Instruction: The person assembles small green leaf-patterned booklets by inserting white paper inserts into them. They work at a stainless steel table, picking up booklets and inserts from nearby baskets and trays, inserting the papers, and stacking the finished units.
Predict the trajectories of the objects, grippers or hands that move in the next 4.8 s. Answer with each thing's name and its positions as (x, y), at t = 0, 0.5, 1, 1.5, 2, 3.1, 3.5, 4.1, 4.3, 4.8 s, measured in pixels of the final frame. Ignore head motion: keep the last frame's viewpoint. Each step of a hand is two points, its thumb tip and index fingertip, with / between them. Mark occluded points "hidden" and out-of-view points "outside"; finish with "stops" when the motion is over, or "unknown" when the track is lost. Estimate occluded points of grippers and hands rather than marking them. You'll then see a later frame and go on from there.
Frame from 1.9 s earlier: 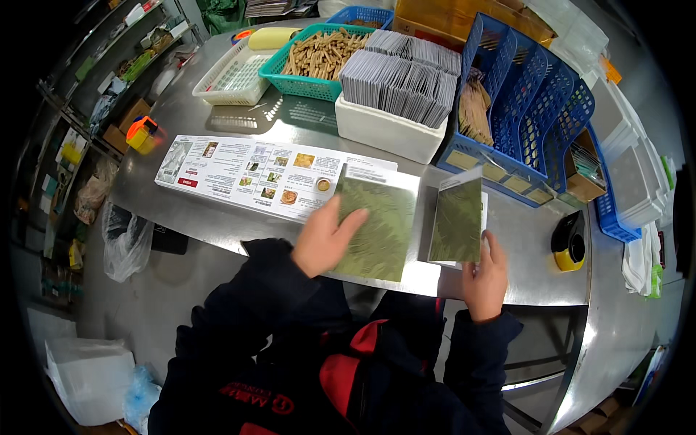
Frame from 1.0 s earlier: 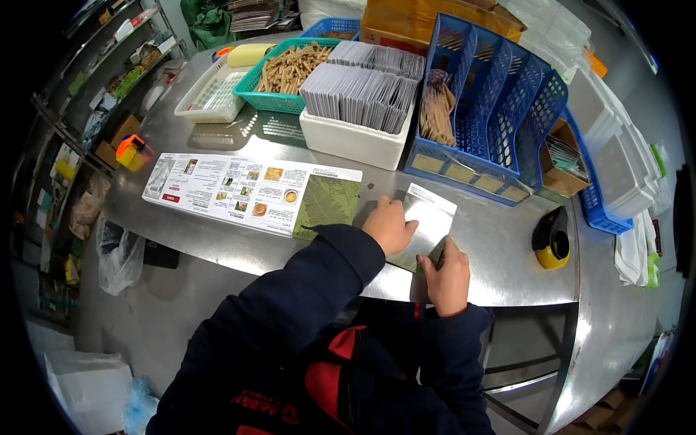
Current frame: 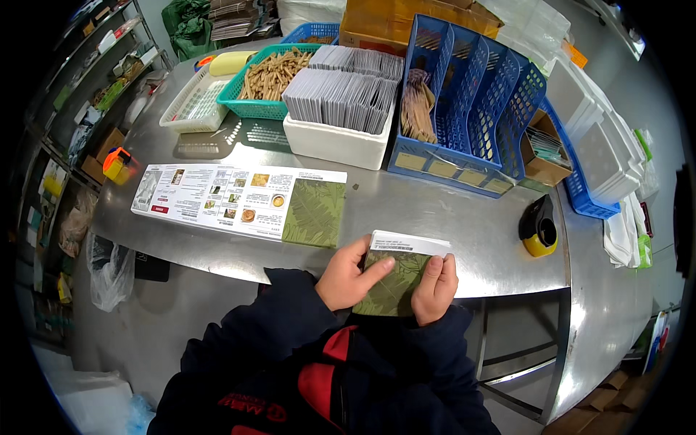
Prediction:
stack of folded green booklets: (398, 275) (389, 267) (381, 270) (409, 226) (414, 211) (394, 211) stops
green-covered fold-out leaflet: (237, 201) (237, 201) (237, 201) (237, 201) (235, 199) (252, 230) (251, 234) (219, 221) (234, 234) (210, 265)
left hand: (388, 255)/(392, 243) (369, 248)/(375, 257) (360, 245)/(390, 255) (319, 245)/(314, 225) (274, 246)/(278, 223) (280, 274)/(247, 225) (258, 266)/(261, 246) (215, 266)/(194, 207) (216, 267)/(204, 225) (187, 286)/(188, 272)
right hand: (435, 257)/(425, 259) (427, 244)/(409, 244) (430, 250)/(389, 238) (425, 219)/(427, 222) (429, 213)/(442, 199) (328, 260)/(312, 235) (302, 257)/(297, 221) (226, 235)/(225, 230) (226, 258)/(223, 242) (212, 240)/(204, 232)

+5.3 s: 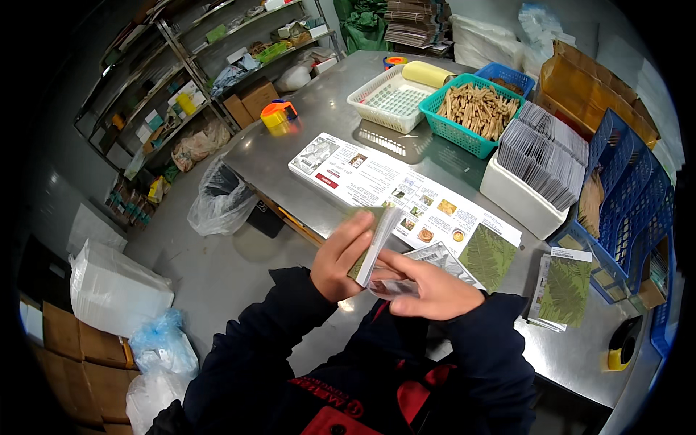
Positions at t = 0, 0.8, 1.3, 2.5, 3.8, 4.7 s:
green-covered fold-out leaflet: (378, 252) (404, 275) (456, 289) (555, 292) (580, 300) (580, 300)
green-covered fold-out leaflet: (397, 201) (397, 201) (397, 201) (440, 212) (444, 230) (429, 242)
left hand: (378, 267)/(371, 234) (396, 292)/(402, 260) (437, 286)/(434, 273) (458, 289)/(471, 266) (446, 295)/(453, 284) (426, 285)/(428, 277)
right hand: (387, 299)/(374, 251) (416, 279)/(406, 264) (477, 308)/(484, 283) (569, 299)/(574, 310) (504, 283)/(489, 275) (457, 273)/(464, 253)

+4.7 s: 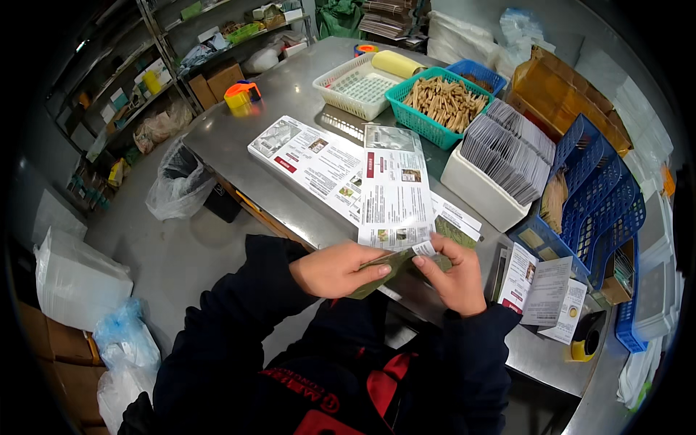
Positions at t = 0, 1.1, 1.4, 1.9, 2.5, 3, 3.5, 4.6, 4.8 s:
green-covered fold-out leaflet: (541, 290) (541, 290) (541, 290) (541, 290) (541, 290) (541, 290) (541, 290) (535, 288) (517, 284)
green-covered fold-out leaflet: (393, 226) (358, 227) (331, 247) (347, 242) (355, 255) (370, 270) (376, 305) (419, 285) (432, 276)
left hand: (385, 271)/(387, 264) (322, 252)/(341, 229) (322, 268)/(336, 249) (339, 253)/(344, 224) (358, 276)/(369, 254) (373, 267)/(374, 237) (384, 294)/(381, 285) (430, 276)/(434, 275) (442, 265)/(450, 263)
right hand: (417, 260)/(424, 241) (380, 239)/(382, 228) (363, 222)/(360, 214) (359, 288)/(352, 250) (389, 236)/(372, 218) (391, 265)/(381, 250) (408, 295)/(429, 279) (548, 319)/(557, 313) (507, 311)/(516, 301)

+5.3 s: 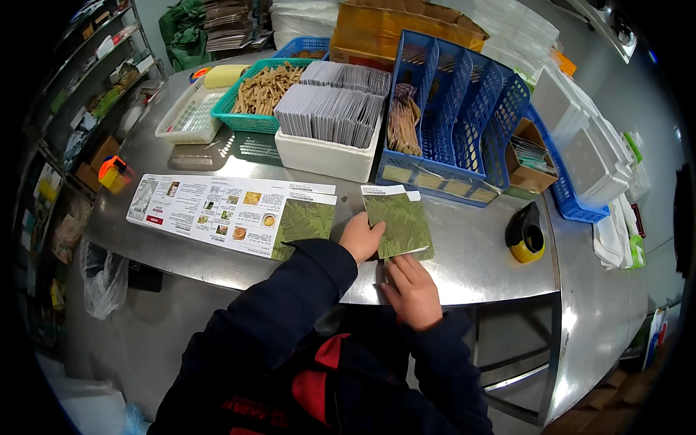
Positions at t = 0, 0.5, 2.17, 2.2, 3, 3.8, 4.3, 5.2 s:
stack of folded green booklets: (405, 228) (404, 228) (394, 273) (393, 273) (389, 281) (381, 272) (387, 292) (401, 266)
green-covered fold-out leaflet: (394, 221) (406, 228) hidden hidden hidden hidden hidden hidden
left hand: (384, 222)/(377, 220) (393, 230)/(376, 216) (383, 264)/(380, 246) (383, 266)/(379, 247) (359, 253)/(381, 261) (366, 308)/(370, 311) (355, 302)/(341, 294) (342, 130)/(343, 103)
right hand: (386, 285)/(390, 260) (406, 231)/(425, 227) (440, 261)/(422, 228) (438, 262)/(422, 227) (431, 264)/(418, 264) (428, 240)/(395, 234) (399, 307)/(397, 251) (425, 264)/(421, 264)

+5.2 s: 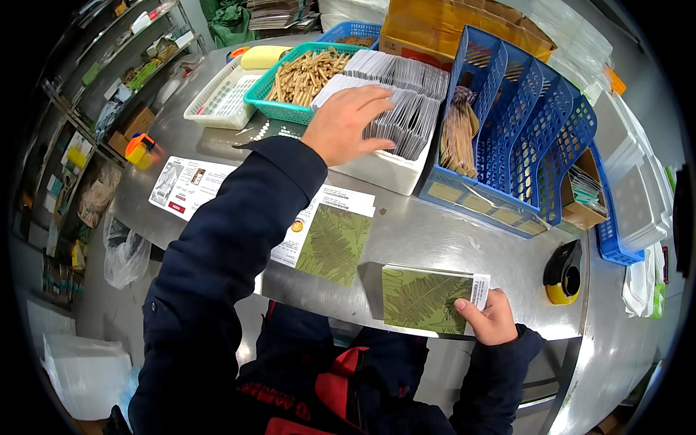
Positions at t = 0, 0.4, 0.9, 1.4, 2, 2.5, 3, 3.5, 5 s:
stack of folded green booklets: (433, 300) (495, 218) (445, 122) (423, 127) (419, 128) (421, 128) (413, 125) (413, 126) hidden
left hand: (388, 137)/(392, 105) (402, 147)/(415, 131) (381, 143)/(390, 125) (381, 141)/(391, 124) (353, 119)/(366, 101) (317, 126)/(327, 107) (316, 125)/(325, 108) (305, 125)/(315, 108) (282, 268)/(294, 241)
right hand: (458, 303)/(454, 300) (527, 221)/(519, 217) (463, 106)/(461, 113) (424, 110)/(426, 117) (415, 93)/(421, 125) (417, 96)/(427, 111) (409, 90)/(405, 106) (410, 91)/(413, 113) (369, 290)/(371, 292)

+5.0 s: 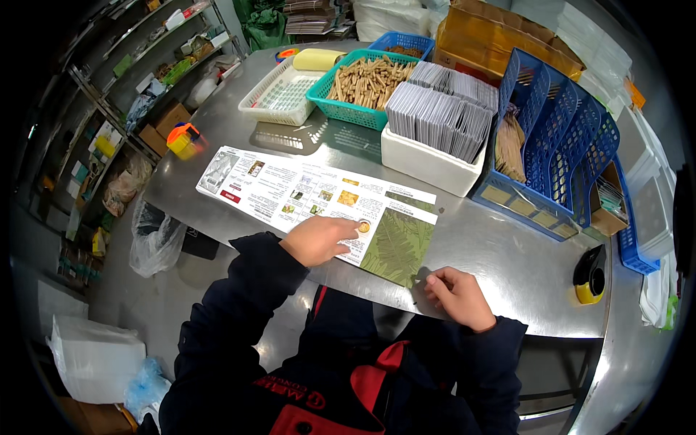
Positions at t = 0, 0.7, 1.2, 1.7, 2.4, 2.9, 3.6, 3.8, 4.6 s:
green-covered fold-out leaflet: (313, 209) (322, 209) (325, 228) (327, 232) (332, 230) (323, 211) (299, 257) (285, 272) (294, 217)
left hand: (345, 260)/(359, 234) (350, 247)/(353, 237) (377, 296)/(337, 233) (377, 295)/(340, 235) (311, 285)/(310, 269) (302, 252)/(295, 195) (265, 281)/(271, 261) (272, 292)/(271, 279) (275, 256)/(269, 240)
right hand: (429, 281)/(429, 284) (460, 261)/(431, 257) (417, 295)/(405, 262) (413, 281)/(389, 259) (364, 264)/(375, 255) (347, 225)/(341, 225) (327, 240)/(321, 230) (296, 244)/(299, 241) (337, 268)/(348, 261)

